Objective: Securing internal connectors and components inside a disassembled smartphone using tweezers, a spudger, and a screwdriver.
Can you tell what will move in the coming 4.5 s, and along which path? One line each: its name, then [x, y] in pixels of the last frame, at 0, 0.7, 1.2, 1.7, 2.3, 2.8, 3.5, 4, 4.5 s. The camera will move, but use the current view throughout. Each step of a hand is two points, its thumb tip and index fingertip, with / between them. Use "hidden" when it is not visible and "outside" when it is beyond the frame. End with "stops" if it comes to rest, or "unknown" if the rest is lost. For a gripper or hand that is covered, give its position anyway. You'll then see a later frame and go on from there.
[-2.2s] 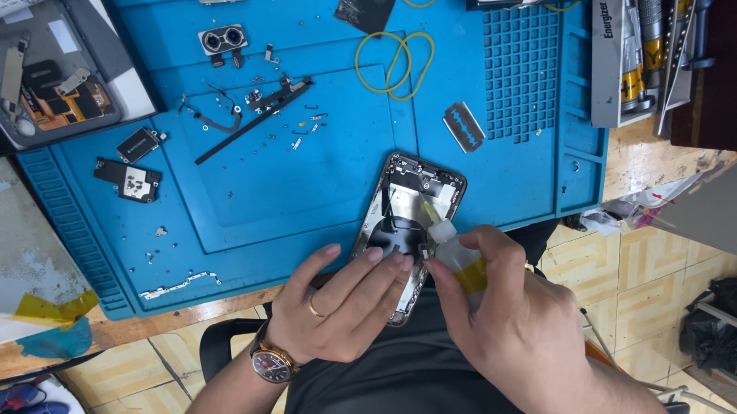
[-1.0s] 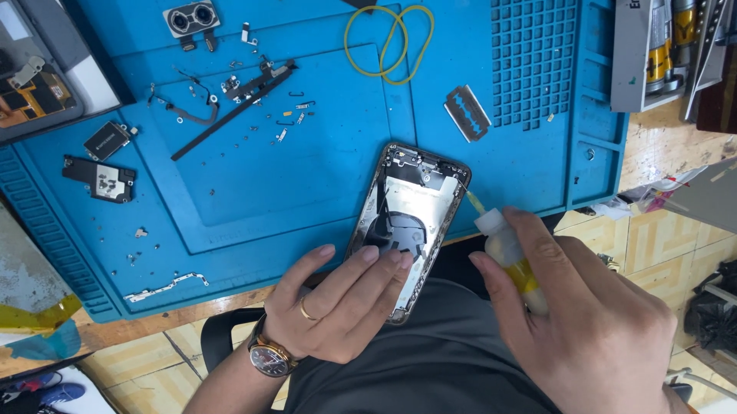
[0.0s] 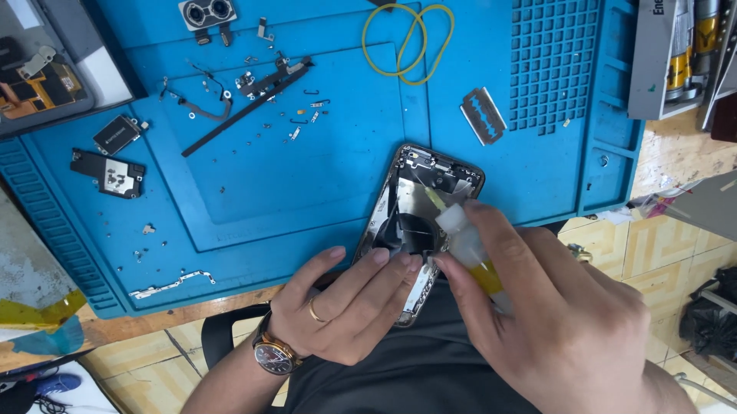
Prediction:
open smartphone housing: [416, 232] [415, 241] [408, 254] [412, 245] [391, 279] [396, 364] [395, 294] [372, 279] [348, 268]
small squeeze bottle with yellow tape: [477, 258] [515, 262] hidden hidden hidden hidden hidden hidden hidden
left hand: [411, 284]/[416, 273] [409, 296]/[420, 272] [398, 305]/[409, 284] [417, 325]/[421, 312] [396, 356]/[399, 357] [385, 389]/outside [438, 347]/[417, 352] [396, 327]/[383, 331] [370, 324]/[355, 323]
right hand: [440, 264]/[472, 212] [476, 268]/[502, 202] unknown

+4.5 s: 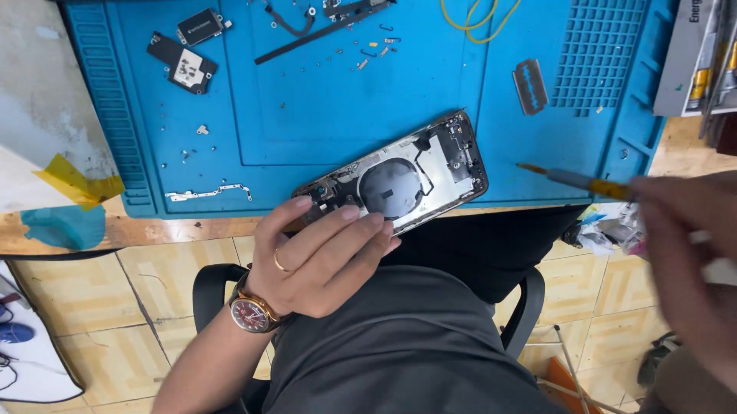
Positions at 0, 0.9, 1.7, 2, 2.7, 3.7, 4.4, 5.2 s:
open smartphone housing: [389, 186] [402, 187] [484, 222] [476, 110] [477, 107] [476, 107] [479, 106] [479, 99]
slim gray screwdriver with gold tip: [605, 187] [651, 169] [616, 239] [576, 217] [593, 231] [489, 241] stops
left hand: [400, 240]/[386, 237] [431, 217]/[414, 202] [529, 232]/[580, 246] [484, 241]/[554, 141] [458, 176]/[463, 166] [452, 160]/[462, 155] [458, 158]/[450, 164] [454, 155]/[447, 156]
right hand: [651, 212]/[631, 176] [673, 164]/[654, 156] [600, 248]/[601, 285] [554, 217]/[500, 219] [620, 240]/[569, 220] [485, 193]/[464, 181] [478, 190]/[466, 181] [472, 184]/[467, 179]

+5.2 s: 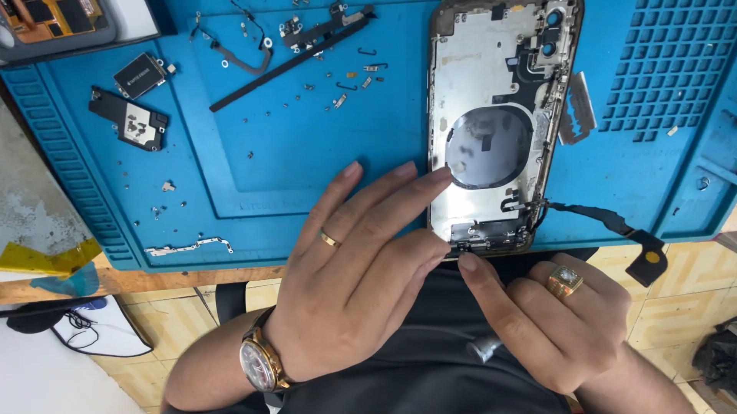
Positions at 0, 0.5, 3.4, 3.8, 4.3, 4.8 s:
slim gray screwdriver with gold tip: [488, 345] [480, 329] [545, 290] [535, 303] [569, 336] [565, 337]
left hand: [443, 249]/[434, 249] [425, 309]/[411, 297] [266, 354]/[256, 316] [430, 307]/[436, 269] [427, 294]/[421, 253] [421, 292]/[418, 252]
right hand: [474, 264]/[468, 257] [471, 277]/[456, 255] [545, 334]/[580, 282] [535, 369]/[543, 294] [536, 367]/[510, 296] [549, 375]/[526, 300]

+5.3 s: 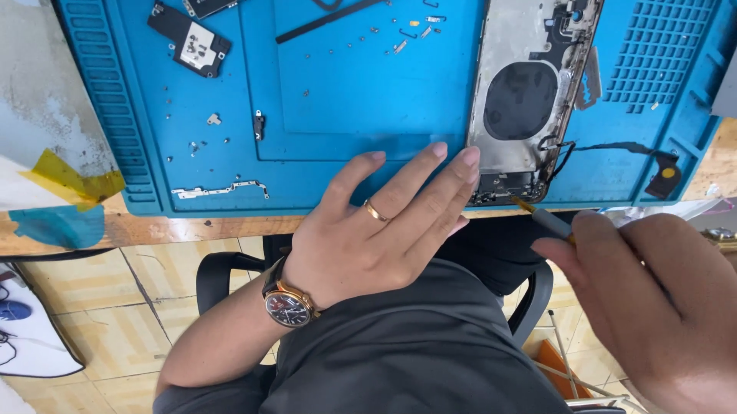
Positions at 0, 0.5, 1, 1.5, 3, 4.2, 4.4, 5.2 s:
slim gray screwdriver with gold tip: [558, 228] [554, 225] [559, 219] [559, 218] [433, 247] [668, 178] [665, 166] [597, 164]
left hand: [470, 212]/[475, 173] [465, 219]/[465, 172] [441, 220]/[447, 195] [312, 254]/[306, 240] [253, 180]/[272, 119] [507, 191]/[510, 158] [502, 191]/[511, 160] [490, 188]/[498, 161]
right hand: [554, 281]/[578, 220] [582, 270]/[565, 243] [585, 279]/[564, 230] [564, 272]/[568, 213] [449, 295]/[443, 241] [597, 166]/[596, 147] [596, 157]/[593, 150] [542, 172]/[544, 146]

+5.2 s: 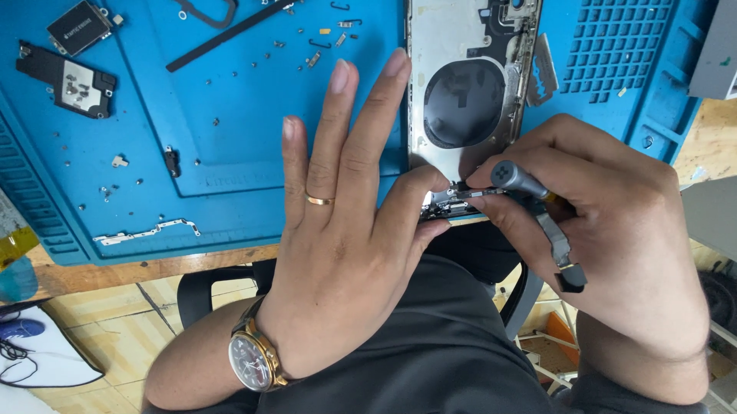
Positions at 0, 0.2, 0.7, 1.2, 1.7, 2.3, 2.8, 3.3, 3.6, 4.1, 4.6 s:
open smartphone housing: [466, 94] [469, 92] [469, 91] [470, 92] [471, 92] [471, 91] [469, 92] [469, 91] [466, 95] [482, 96] [556, 121]
slim gray screwdriver with gold tip: [532, 191] [515, 181] [521, 180] [497, 169] [506, 173] [503, 171] [503, 174] [507, 180] [505, 178] [710, 202] hidden
left hand: [432, 212]/[426, 194] [431, 210]/[424, 194] [431, 204]/[423, 190] [431, 203]/[420, 192] [436, 211]/[427, 190] [437, 212]/[427, 187] [435, 210]/[426, 187] [437, 205]/[426, 186] [435, 209]/[426, 186] [456, 227]/[445, 205] [478, 296]/[458, 266]
right hand: [476, 201]/[476, 172] [477, 195]/[489, 166] [483, 196]/[490, 168] [480, 197]/[475, 156] [482, 197]/[472, 157] [479, 191]/[476, 177] [476, 197]/[471, 157] [484, 206]/[467, 158] [478, 193]/[475, 163] [666, 214]/[657, 133] outside

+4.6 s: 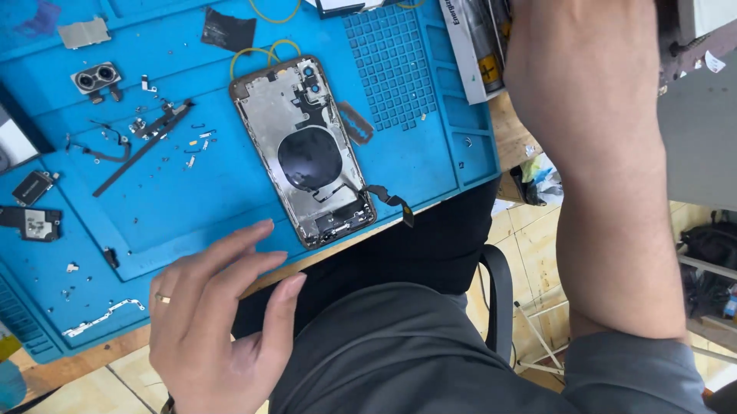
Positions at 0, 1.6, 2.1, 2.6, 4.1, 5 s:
open smartphone housing: [304, 152] [292, 169] [312, 171] [318, 171] [317, 150] [311, 158]
thick gray screwdriver with yellow band: hidden hidden [456, 184] [361, 203] [332, 215] [369, 211]
left hand: [297, 271]/[282, 256] [266, 200]/[266, 198] [280, 235]/[247, 204] [286, 237]/[255, 215] [284, 237]/[258, 209] [281, 219]/[250, 200]

